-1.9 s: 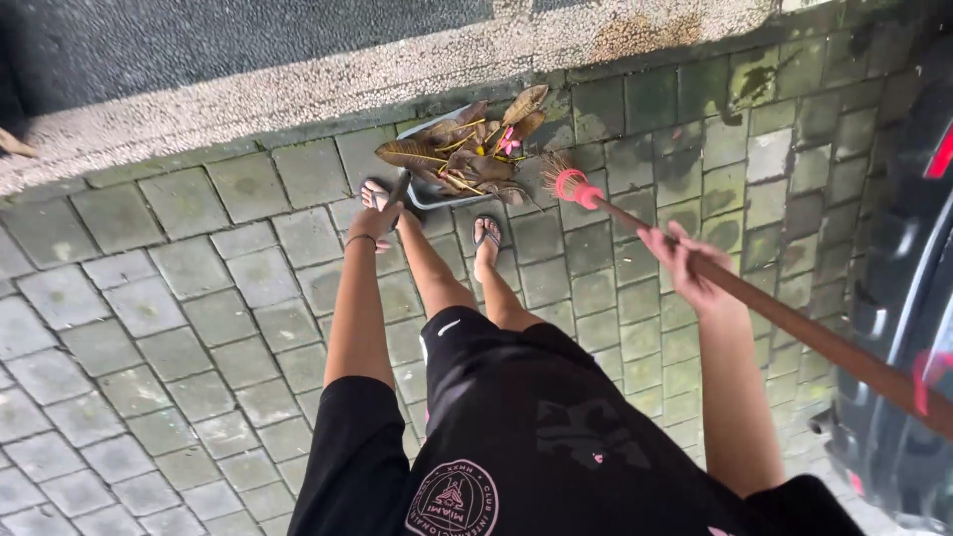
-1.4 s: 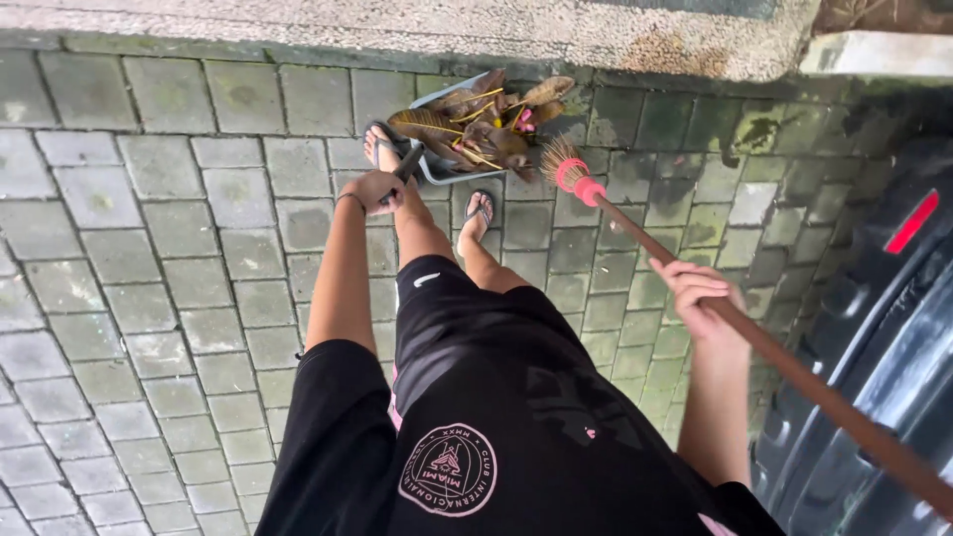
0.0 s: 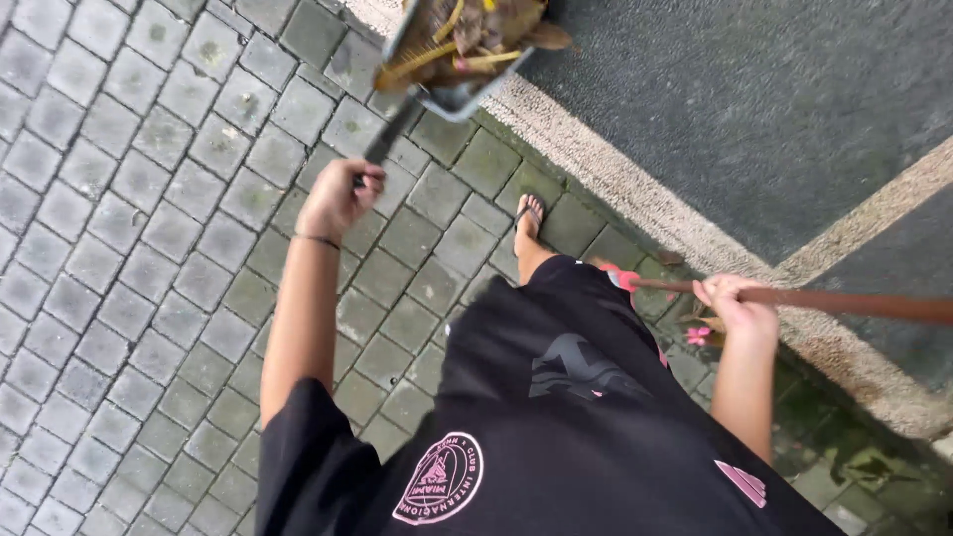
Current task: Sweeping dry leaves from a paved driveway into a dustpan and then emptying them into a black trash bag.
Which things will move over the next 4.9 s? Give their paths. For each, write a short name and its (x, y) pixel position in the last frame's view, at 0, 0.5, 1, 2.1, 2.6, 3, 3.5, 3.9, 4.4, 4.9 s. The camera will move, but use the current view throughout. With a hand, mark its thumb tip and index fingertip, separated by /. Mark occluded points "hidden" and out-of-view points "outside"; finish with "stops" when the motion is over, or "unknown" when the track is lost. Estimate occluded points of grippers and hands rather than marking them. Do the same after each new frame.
gray dustpan with black handle: (459, 57) outside outside outside (742, 33) (721, 220) (756, 263) (756, 299) (749, 325) (696, 285)
wooden broom with pink collar: (744, 293) (744, 259) (679, 242) (626, 244) (624, 360) (665, 497) outside (831, 490) (856, 526) (803, 492)
pile of dry leaves: (469, 36) outside outside hidden hidden hidden hidden hidden hidden hidden
small bunch of dry leaves: (706, 322) (706, 322) (706, 322) (706, 322) (706, 322) (706, 322) (706, 322) (706, 322) (706, 322) (845, 343)
left hand: (380, 172)/(377, 173) (453, 22)/outside outside outside (615, 17)/(601, 14) (677, 197)/(669, 186) (713, 233)/(709, 229) (718, 253)/(715, 253) (691, 292)/(686, 295) (646, 277)/(643, 284)
right hand: (735, 288)/(700, 289) (748, 241)/(691, 245) (666, 221)/(646, 225) (629, 232)/(624, 221) (648, 340)/(652, 336) (687, 470)/(688, 472) (850, 528)/(848, 535) (819, 477)/(815, 484) (847, 524)/(846, 519) (796, 528)/(793, 513)

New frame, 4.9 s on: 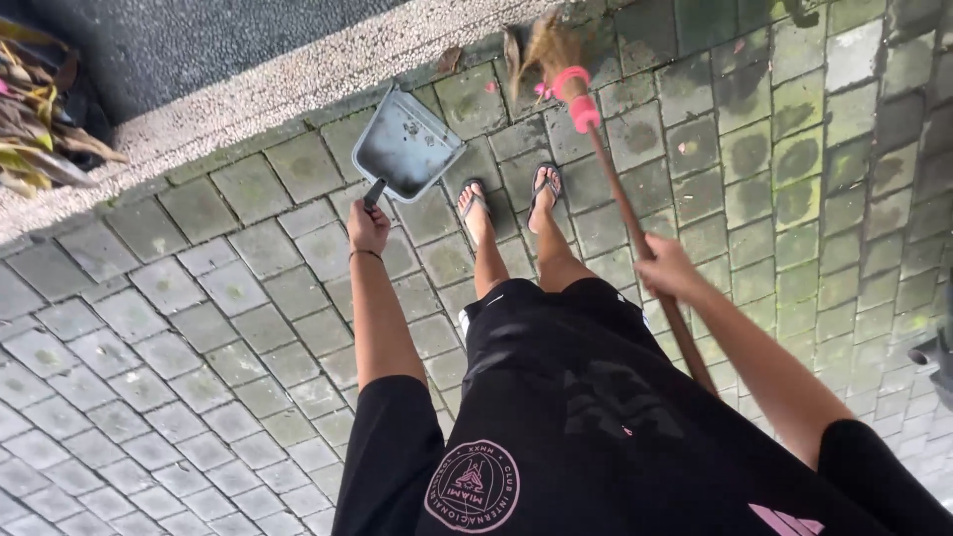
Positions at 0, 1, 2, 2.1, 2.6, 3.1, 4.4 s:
gray dustpan with black handle: (405, 146) (376, 162) (370, 168) (372, 165) (364, 176) (360, 178) (351, 200)
wooden broom with pink collar: (628, 220) (544, 273) (549, 298) (575, 296) (542, 299) (555, 288) (496, 292)
small bunch of dry leaves: (524, 57) (386, 152) (370, 196) (393, 169) (385, 179) (382, 185) (375, 206)
pink flower: (542, 91) (542, 91) (542, 91) (530, 96) (436, 141) (383, 150) (379, 181)
left hand: (360, 200)/(370, 202) (336, 217)/(324, 225) (334, 231)/(336, 240) (328, 234)/(327, 244) (331, 244)/(329, 255) (343, 251)/(341, 265) (357, 278)/(368, 286)
right hand: (640, 263)/(641, 242) (565, 316)/(557, 284) (600, 367)/(586, 328) (614, 367)/(606, 328) (561, 352)/(559, 318) (587, 343)/(574, 303) (564, 376)/(547, 326)

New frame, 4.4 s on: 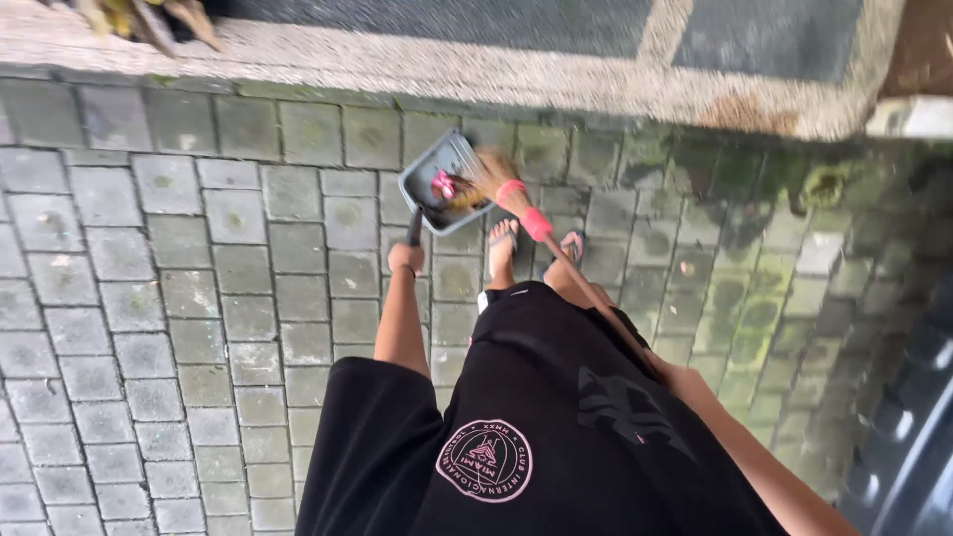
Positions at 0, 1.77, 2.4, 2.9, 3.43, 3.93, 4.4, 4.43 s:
gray dustpan with black handle: (445, 182) outside outside outside outside outside outside outside
wooden broom with pink collar: (596, 298) (454, 25) outside outside outside outside outside outside
pink flower: (444, 183) outside stops
left hand: (415, 252)/(419, 263) outside (14, 1)/(6, 6) outside outside outside outside outside
right hand: (640, 388)/(630, 343) (471, 62)/(512, 87) (348, 29)/(379, 51) (385, 5)/(388, 1) outside unknown

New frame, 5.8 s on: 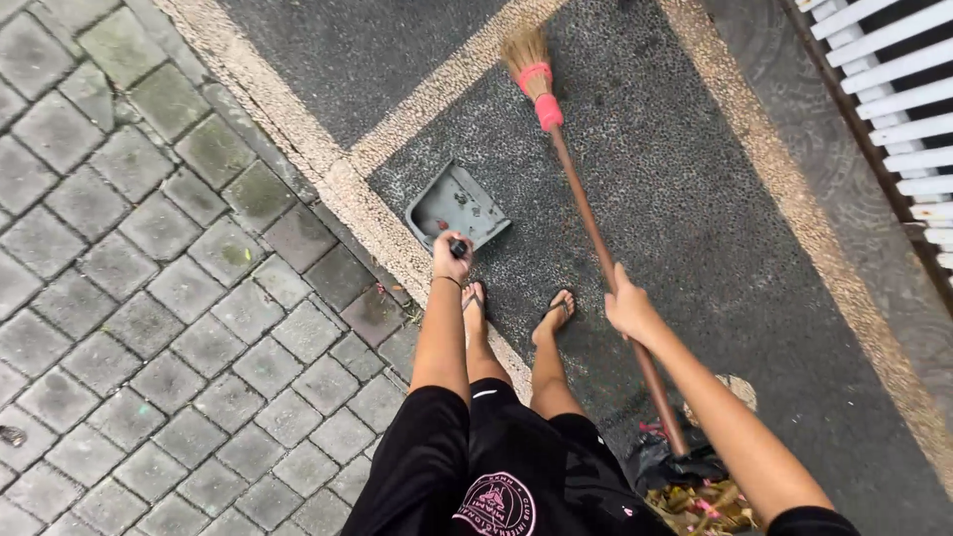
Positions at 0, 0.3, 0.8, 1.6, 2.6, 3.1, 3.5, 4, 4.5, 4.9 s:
gray dustpan with black handle: (456, 210) (451, 204) (459, 192) (460, 187) (726, 256) outside outside outside outside outside
wooden broom with pink collar: (597, 241) (611, 286) (611, 319) (595, 328) outside outside outside (647, 521) outside outside
pink flower: (520, 95) (513, 106) (499, 125) (489, 151) (758, 258) outside outside outside hidden hidden
left hand: (461, 235)/(454, 236) (437, 227)/(431, 228) (436, 231)/(433, 237) (437, 233)/(433, 236) (610, 265)/(606, 260) (843, 458)/(827, 454) outside outside outside outside
right hand: (608, 294)/(616, 267) (659, 375)/(650, 334) (652, 415)/(650, 367) (632, 446)/(639, 397) outside outside outside (651, 506)/(649, 511) outside outside

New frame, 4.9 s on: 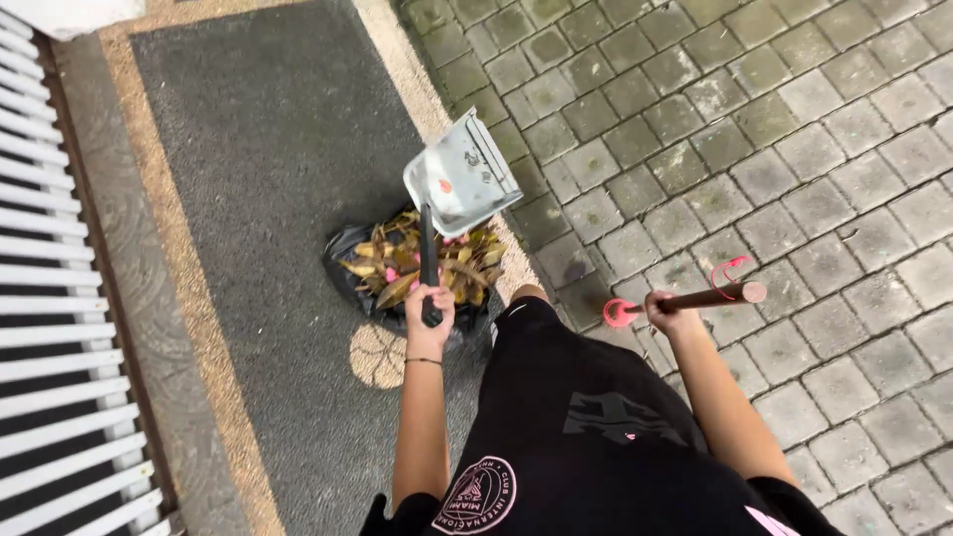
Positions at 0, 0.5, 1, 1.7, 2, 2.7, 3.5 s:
gray dustpan with black handle: (460, 176) (530, 85) outside outside outside outside outside
wooden broom with pink collar: (677, 304) (702, 195) (734, 72) outside outside outside outside
left hand: (440, 290)/(440, 281) (486, 159)/(497, 154) outside outside outside outside outside
right hand: (663, 299)/(669, 296) (682, 206)/(684, 205) (721, 57)/(724, 51) outside outside outside outside

